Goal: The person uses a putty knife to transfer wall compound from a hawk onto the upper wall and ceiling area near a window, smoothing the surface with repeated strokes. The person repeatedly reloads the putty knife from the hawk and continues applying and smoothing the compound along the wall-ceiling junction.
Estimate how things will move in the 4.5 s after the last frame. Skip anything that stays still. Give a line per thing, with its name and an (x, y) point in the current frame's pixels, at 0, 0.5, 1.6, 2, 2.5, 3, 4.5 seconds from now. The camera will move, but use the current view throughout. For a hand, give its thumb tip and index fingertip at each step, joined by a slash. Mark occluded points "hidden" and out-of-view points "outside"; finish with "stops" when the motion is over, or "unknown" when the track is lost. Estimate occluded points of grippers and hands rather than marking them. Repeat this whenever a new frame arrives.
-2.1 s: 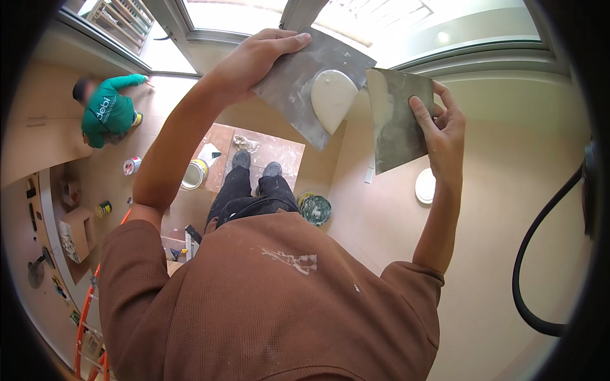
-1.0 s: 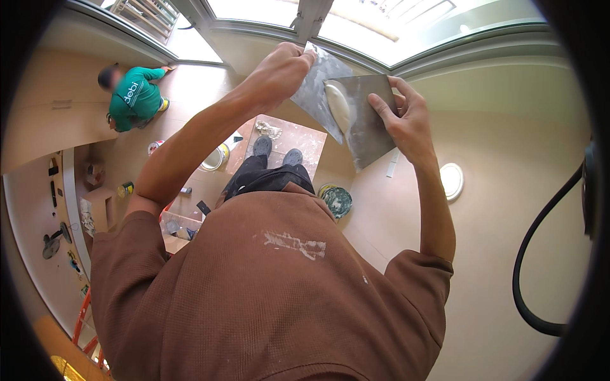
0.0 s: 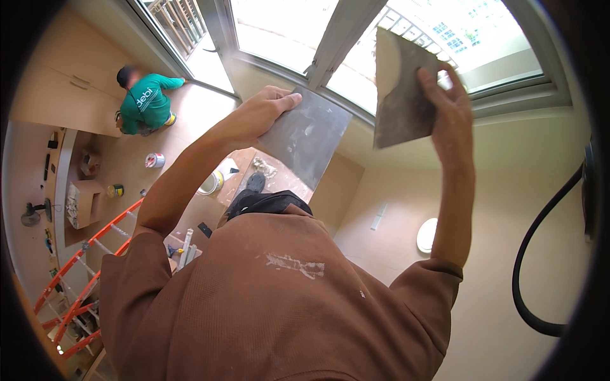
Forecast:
square steel scraper blade: (305, 136) (305, 124) (296, 134) (305, 146) (307, 153) (303, 161) (318, 177)
square steel scraper blade: (405, 90) (373, 150) (411, 137) (397, 126) (376, 154) (351, 169) (390, 173)
left hand: (301, 97)/(308, 113) (317, 62)/(319, 77) (290, 83)/(294, 97) (315, 99)/(312, 115) (315, 110)/(315, 128) (311, 128)/(311, 143) (324, 130)/(325, 150)
right hand: (427, 71)/(425, 64) (370, 178)/(372, 178) (424, 114)/(436, 92) (404, 102)/(413, 79) (378, 129)/(386, 118) (346, 148)/(354, 137) (392, 147)/(404, 133)

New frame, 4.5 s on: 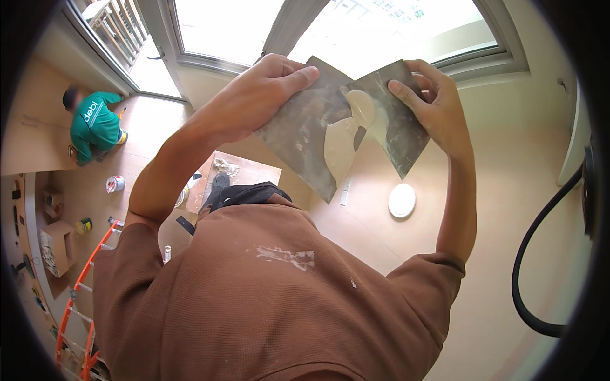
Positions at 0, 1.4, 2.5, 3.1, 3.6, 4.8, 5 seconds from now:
square steel scraper blade: (315, 129) (332, 143) (331, 171) (346, 157) (373, 163) (387, 182) (388, 184)
square steel scraper blade: (391, 114) (425, 133) (396, 165) (400, 171) (438, 173) (445, 201) (446, 201)
left hand: (317, 69)/(316, 97) (332, 88)/(328, 118) (349, 116)/(335, 144) (359, 116)/(348, 127) (388, 123)/(373, 131) (407, 136)/(399, 157) (405, 135)/(398, 155)
right hand: (391, 83)/(395, 73) (423, 90)/(413, 86) (407, 142)/(415, 129) (409, 144)/(395, 143) (454, 148)/(436, 145) (466, 175)/(457, 170) (465, 177)/(453, 172)

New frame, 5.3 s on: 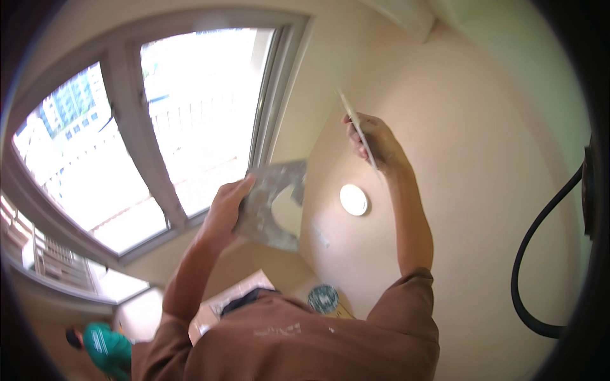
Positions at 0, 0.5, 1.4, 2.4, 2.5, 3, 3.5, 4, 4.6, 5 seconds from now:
square steel scraper blade: (274, 205) (256, 196) (237, 203) (229, 215) (227, 216) (221, 220) (215, 224) (210, 232) (180, 238) (187, 227)
square steel scraper blade: (360, 135) (424, 24) (416, 7) outside outside outside outside outside hidden (390, 27)
left hand: (251, 176)/(267, 185) (239, 175)/(251, 183) (216, 185)/(229, 195) (209, 196)/(224, 204) (207, 197)/(222, 205) (202, 200)/(218, 210) (193, 203)/(211, 211) (187, 211)/(205, 218) (159, 225)/(172, 229) (166, 215)/(179, 220)
right hand: (357, 112)/(352, 118) (444, 25)/(453, 28) outside outside outside outside outside outside unknown

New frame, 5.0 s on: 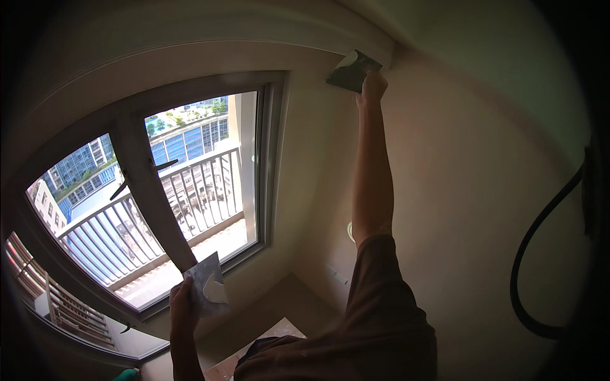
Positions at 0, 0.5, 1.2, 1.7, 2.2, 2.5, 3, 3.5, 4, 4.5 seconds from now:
square steel scraper blade: (207, 287) (229, 260) (220, 273) (203, 293) (200, 294) (203, 288) (208, 283) (211, 279) (248, 270) (244, 261)
square steel scraper blade: (353, 72) (375, 49) (349, 40) (255, 34) (353, 42) (364, 41) (301, 1) (249, 103) (263, 236) (284, 261)
left hand: (187, 278)/(199, 282) (211, 250)/(222, 254) (201, 263)/(212, 268) (186, 280)/(198, 284) (181, 285)/(194, 289) (184, 283)/(197, 286) (189, 275)/(202, 279) (189, 266)/(202, 267) (219, 251)/(230, 252) (216, 248)/(228, 252)
right hand: (364, 66)/(362, 64) (381, 37)/(384, 35) (355, 26)/(349, 36) (257, 25)/(268, 25) (361, 32)/(355, 39) (367, 28)/(370, 34) (289, 6)/(295, 3) (269, 82)/(254, 87) (272, 245)/(270, 232) (285, 272)/(288, 275)

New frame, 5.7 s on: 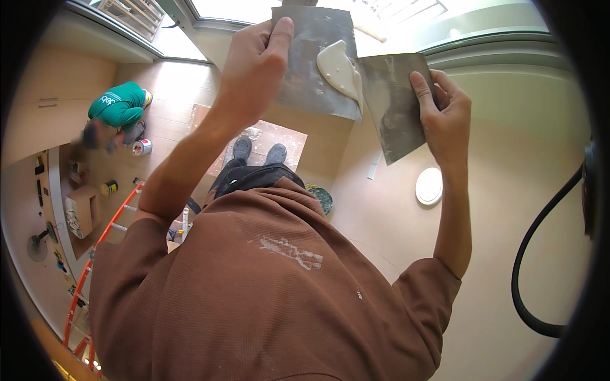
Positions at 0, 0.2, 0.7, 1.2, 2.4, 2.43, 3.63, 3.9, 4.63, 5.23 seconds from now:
square steel scraper blade: (316, 64) (314, 64) (304, 67) (302, 66) (307, 42) (300, 40) (306, 80) (312, 82) (362, 174) (356, 135)
square steel scraper blade: (396, 103) (384, 106) (356, 112) (348, 120) (438, 111) (438, 114) (377, 99) (385, 96) (506, 179) (432, 154)
left hand: (286, 21)/(293, 54) (288, 30)/(295, 60) (284, 44)/(285, 74) (279, 42)/(284, 70) outside/(280, 15) outside/(274, 10) (284, 27)/(272, 67) (287, 24)/(286, 64) (392, 40)/(394, 101) (372, 67)/(361, 97)
right hand: (417, 74)/(414, 78) (405, 81)/(401, 86) (374, 92)/(367, 94) (362, 98)/(350, 98) (479, 67)/(457, 73) (486, 66)/(463, 73) (391, 62)/(383, 70) (398, 55)/(381, 65) (555, 161)/(544, 155) (463, 137)/(461, 140)

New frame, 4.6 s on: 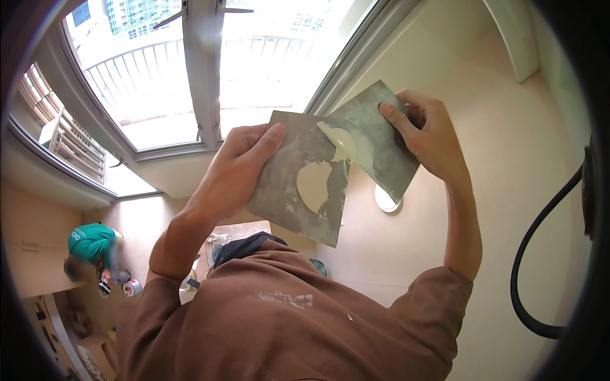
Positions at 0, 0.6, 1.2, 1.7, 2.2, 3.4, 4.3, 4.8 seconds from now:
square steel scraper blade: (300, 177) (297, 177) (309, 160) (343, 155) (352, 151) (316, 128) (312, 124) (307, 131)
square steel scraper blade: (374, 138) (346, 162) (354, 184) (397, 156) (411, 169) (519, 85) (528, 80) (527, 75)
left hand: (283, 126)/(298, 146) (286, 138)/(289, 157) (293, 126)/(302, 145) (329, 119)/(337, 133) (338, 102)/(345, 122) (307, 105)/(315, 113) (301, 104)/(309, 115) (293, 110)/(301, 121)
right hand: (385, 107)/(390, 109) (355, 141)/(358, 143) (359, 158)/(348, 166) (405, 127)/(387, 134) (419, 143)/(411, 149) (530, 93)/(529, 99) (538, 76)/(537, 78) (536, 70)/(535, 70)

